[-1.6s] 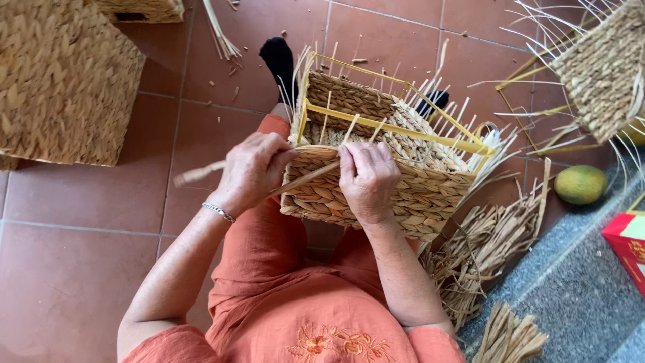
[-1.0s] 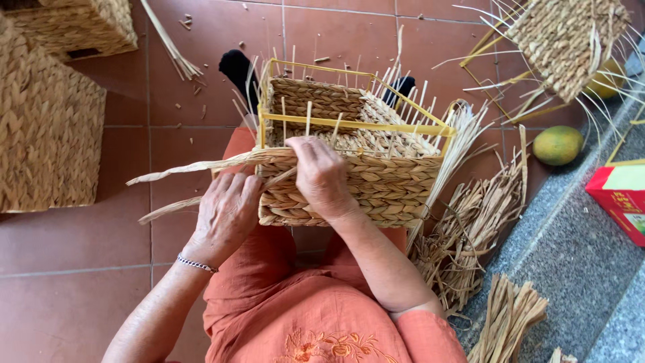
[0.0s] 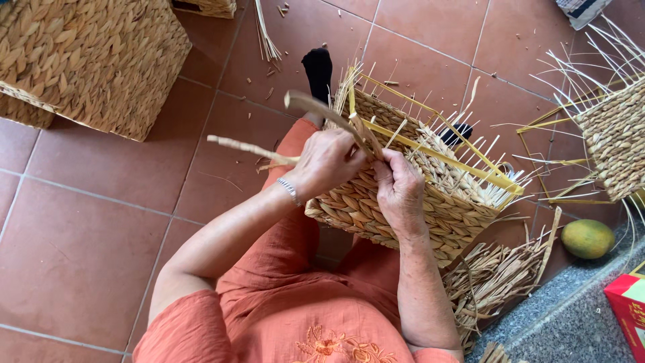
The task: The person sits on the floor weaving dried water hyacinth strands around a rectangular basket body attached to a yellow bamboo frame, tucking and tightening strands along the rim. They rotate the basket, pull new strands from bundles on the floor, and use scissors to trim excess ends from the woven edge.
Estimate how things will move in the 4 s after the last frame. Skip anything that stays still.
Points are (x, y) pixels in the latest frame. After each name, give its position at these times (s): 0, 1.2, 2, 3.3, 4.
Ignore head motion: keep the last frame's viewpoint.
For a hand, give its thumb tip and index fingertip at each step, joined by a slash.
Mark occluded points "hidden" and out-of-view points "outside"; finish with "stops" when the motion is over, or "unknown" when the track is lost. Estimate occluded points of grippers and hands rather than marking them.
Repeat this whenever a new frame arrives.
woven water hyacinth basket with yellow frame: (413, 176) (409, 178) (407, 177) (406, 178) (386, 182)
left hand: (361, 151)/(355, 150) (324, 144)/(318, 136) (320, 150)/(328, 130) (325, 131)/(331, 128) (198, 93)/(220, 104)
right hand: (374, 160)/(377, 151) (366, 150)/(378, 139) (345, 154)/(354, 146) (483, 201)/(508, 194) (464, 215)/(478, 201)

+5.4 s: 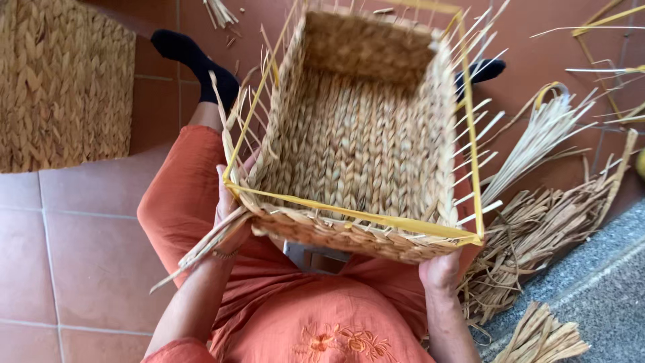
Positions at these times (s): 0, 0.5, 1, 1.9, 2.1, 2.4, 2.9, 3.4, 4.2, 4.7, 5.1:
woven water hyacinth basket with yellow frame: (353, 136) (345, 117) (328, 132) (322, 110) (317, 108) (319, 127) (342, 138) (351, 145) (357, 142) (362, 145) (366, 148)
dark metal scissors: hidden hidden hidden (422, 246) (418, 240) (442, 244) (505, 253) (371, 225) (358, 219) (394, 217) (385, 218)
left hand: (218, 167)/(263, 151) (236, 147)/(268, 141) (244, 158)/(242, 144) (234, 153)/(238, 140) (240, 153)/(243, 139) (243, 142)/(245, 132) (264, 158)/(261, 146) (339, 203)/(340, 201) (342, 188)/(339, 191) (369, 205)/(374, 202) (373, 205)/(379, 202)
right hand: (456, 233)/(447, 212) (425, 180)/(401, 174) (451, 246)/(453, 235) (410, 265)/(417, 261) (409, 239)/(418, 239) (406, 226)/(415, 228) (516, 263)/(494, 241) (366, 240)/(376, 208) (356, 226)/(364, 209) (394, 233)/(399, 206) (384, 235)/(393, 210)

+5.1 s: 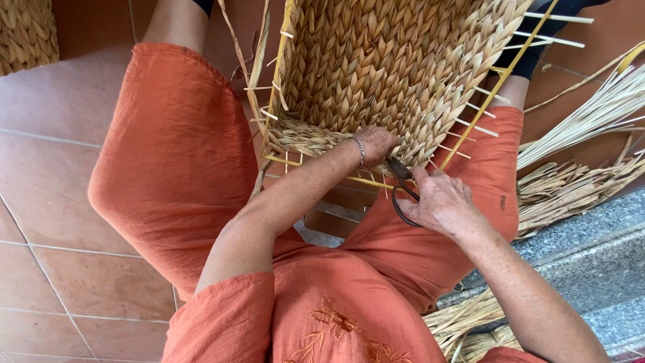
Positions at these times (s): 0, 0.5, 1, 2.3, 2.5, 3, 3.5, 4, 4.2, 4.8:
woven water hyacinth basket with yellow frame: (391, 79) (396, 79) (399, 75) (394, 74) (393, 73) (394, 71) (395, 71) (405, 54) (404, 54) (405, 48)
dark metal scissors: (404, 185) (405, 188) (402, 182) (434, 179) (432, 178) (430, 176) (431, 177) (456, 163) (459, 161) (454, 141)
left hand: (384, 152)/(392, 149) (389, 153)/(396, 149) (389, 156)/(398, 150) (421, 152)/(418, 150) (421, 148)/(416, 150) (421, 150)/(418, 149) (423, 144)/(416, 147) (436, 112)/(441, 97) (462, 107)/(453, 107) (456, 98)/(448, 101)
right hand: (399, 204)/(413, 173) (394, 209)/(416, 177) (398, 192)/(409, 180) (449, 159)/(419, 175) (440, 162)/(419, 174) (449, 153)/(423, 171) (444, 154)/(416, 168) (473, 149)/(439, 156) (473, 145)/(441, 153) (474, 127)/(443, 132)

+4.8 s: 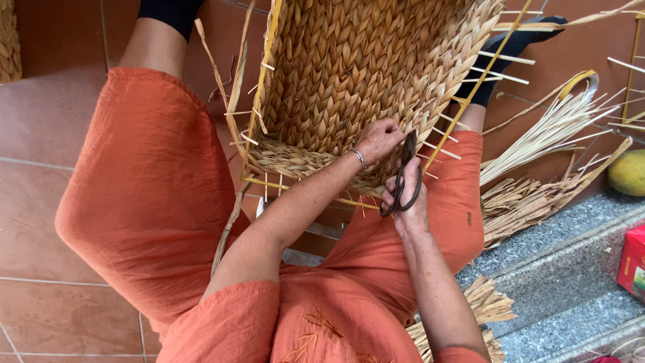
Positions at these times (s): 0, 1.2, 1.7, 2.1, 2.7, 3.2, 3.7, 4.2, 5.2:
woven water hyacinth basket with yellow frame: (363, 89) (351, 95) (353, 90) (352, 86) (369, 77) (366, 86) (366, 82) (365, 83) (357, 93)
dark metal scissors: (404, 171) (382, 174) (393, 163) (396, 150) (388, 152) (307, 157) (290, 152) (282, 150) (348, 138)
left hand: (406, 133)/(400, 135) (383, 132)/(378, 142) (410, 113)/(405, 114) (408, 109)/(403, 111) (370, 125)/(372, 109) (227, 132)/(228, 123) (252, 129)/(248, 136) (235, 124)/(239, 128) (177, 100)/(169, 88)
right hand: (419, 160)/(396, 163) (390, 166)/(376, 170) (404, 157)/(384, 170) (404, 141)/(387, 152) (389, 143)/(378, 141) (297, 159)/(295, 147) (287, 151)/(289, 166) (281, 143)/(290, 166) (341, 141)/(332, 131)

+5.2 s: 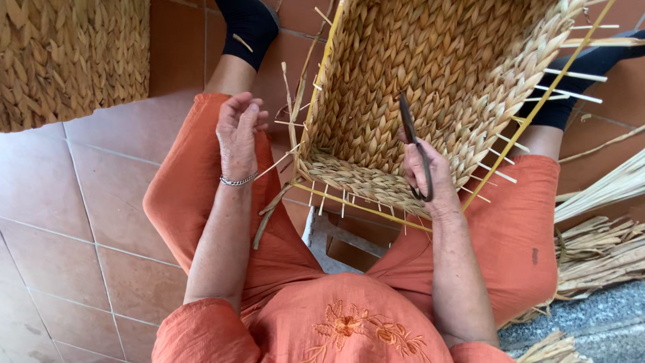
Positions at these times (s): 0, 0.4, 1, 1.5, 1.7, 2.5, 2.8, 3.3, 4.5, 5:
woven water hyacinth basket with yellow frame: (428, 101) (428, 101) (432, 84) (430, 87) (430, 84) (433, 83) (438, 82) (444, 83) (436, 77) (438, 74)
dark metal scissors: (415, 146) (367, 129) (344, 84) (345, 91) (343, 87) (360, 84) (367, 111) (348, 82) (361, 25) (363, 2)
left hand: (254, 106)/(249, 96) (290, 90)/(293, 75) (321, 88)/(318, 53) (326, 90)/(326, 47) (326, 90)/(325, 48) (329, 91)/(326, 49) (330, 92)/(328, 49) (333, 90)/(330, 50) (324, 88)/(328, 51) (323, 90)/(329, 52)
right hand: (407, 148)/(398, 139) (362, 125)/(362, 116) (335, 78)/(342, 71) (336, 83)/(345, 73) (333, 84)/(343, 75) (362, 76)/(350, 81) (373, 99)/(356, 102) (348, 73)/(334, 81) (357, 7)/(362, 0) outside

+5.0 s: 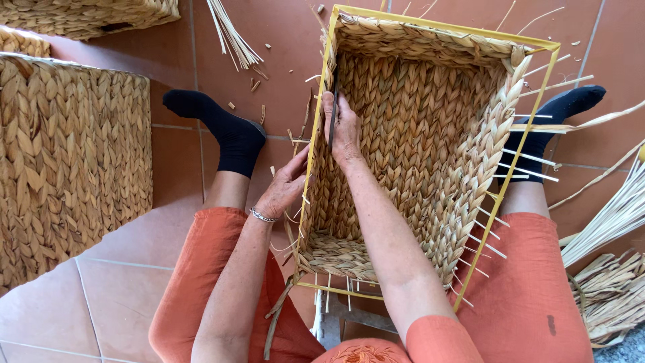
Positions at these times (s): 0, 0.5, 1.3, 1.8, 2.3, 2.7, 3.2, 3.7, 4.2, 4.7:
woven water hyacinth basket with yellow frame: (411, 153) (410, 150) (400, 152) (399, 167) (398, 180) (404, 161) (376, 153) (371, 164) (368, 161) (370, 158)
dark metal scissors: (334, 104) (363, 108) (439, 135) (498, 112) (556, 89) outside (539, 269) (554, 322) (498, 289) (491, 269)
left hand: (311, 178)/(311, 144) (312, 175)/(313, 143) (283, 175)/(282, 157) (339, 322)/(337, 294) (355, 293)/(345, 263) (285, 226)/(281, 213) (250, 124)/(254, 114) (419, 216)/(427, 208) (475, 228)/(469, 224) (478, 218)/(473, 217)
right hand: (327, 94)/(324, 93) (365, 92)/(351, 110) (422, 135)/(428, 129) unknown

